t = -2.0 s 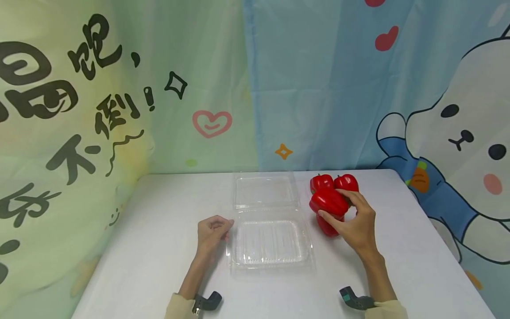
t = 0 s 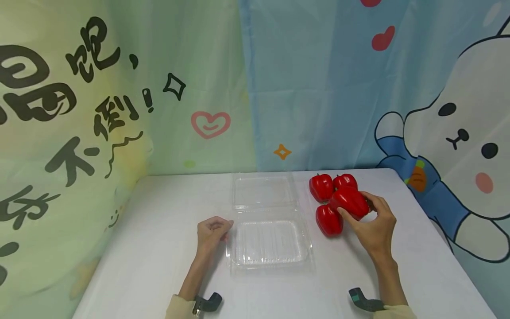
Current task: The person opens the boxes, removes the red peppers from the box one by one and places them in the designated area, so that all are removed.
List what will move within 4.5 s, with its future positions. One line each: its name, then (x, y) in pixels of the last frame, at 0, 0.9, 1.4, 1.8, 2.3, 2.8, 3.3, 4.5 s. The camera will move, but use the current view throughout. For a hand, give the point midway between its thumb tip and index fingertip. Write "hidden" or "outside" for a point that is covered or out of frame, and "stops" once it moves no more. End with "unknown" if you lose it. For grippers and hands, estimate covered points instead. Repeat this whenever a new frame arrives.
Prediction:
red bell pepper: (350, 202) (356, 202) (359, 203) (361, 205) (362, 210) (362, 215) (361, 218) (360, 220)
right hand: (355, 199) (362, 199) (364, 201) (367, 202) (368, 205) (368, 210) stops

